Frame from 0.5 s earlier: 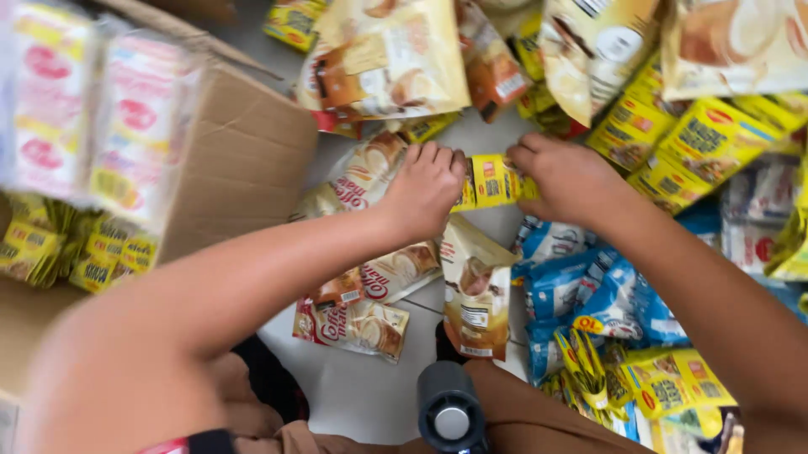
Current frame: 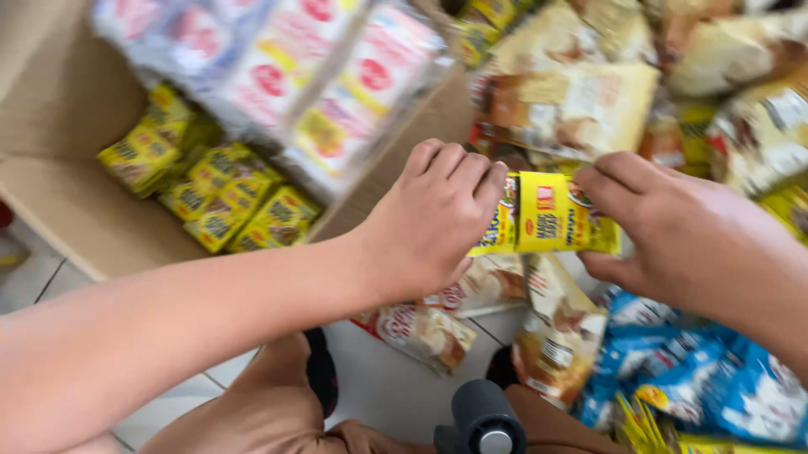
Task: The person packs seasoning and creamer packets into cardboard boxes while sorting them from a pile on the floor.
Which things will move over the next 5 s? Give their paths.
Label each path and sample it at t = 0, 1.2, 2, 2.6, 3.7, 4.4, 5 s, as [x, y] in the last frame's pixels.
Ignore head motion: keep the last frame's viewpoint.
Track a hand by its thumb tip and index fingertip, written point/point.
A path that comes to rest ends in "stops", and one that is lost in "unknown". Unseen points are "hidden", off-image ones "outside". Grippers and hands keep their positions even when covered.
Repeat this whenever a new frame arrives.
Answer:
yellow Magic Sarap sachet bundle: [543, 213] [129, 199] [143, 200] [59, 184] hidden hidden hidden
blue Bear Brand milk packet: [641, 311] hidden hidden hidden [582, 337] [578, 322] [577, 317]
left hand: [465, 244]/[495, 169] [136, 225]/[134, 193] [154, 287]/[183, 260] [109, 225]/[104, 212] [565, 339]/[579, 312] [560, 317]/[581, 287] [561, 443]/[610, 428]
right hand: [588, 264]/[581, 186] [183, 212]/[163, 181] [191, 214]/[173, 203] [144, 222]/[136, 203] [596, 318]/[600, 303] [626, 370]/[640, 350] outside/[584, 453]

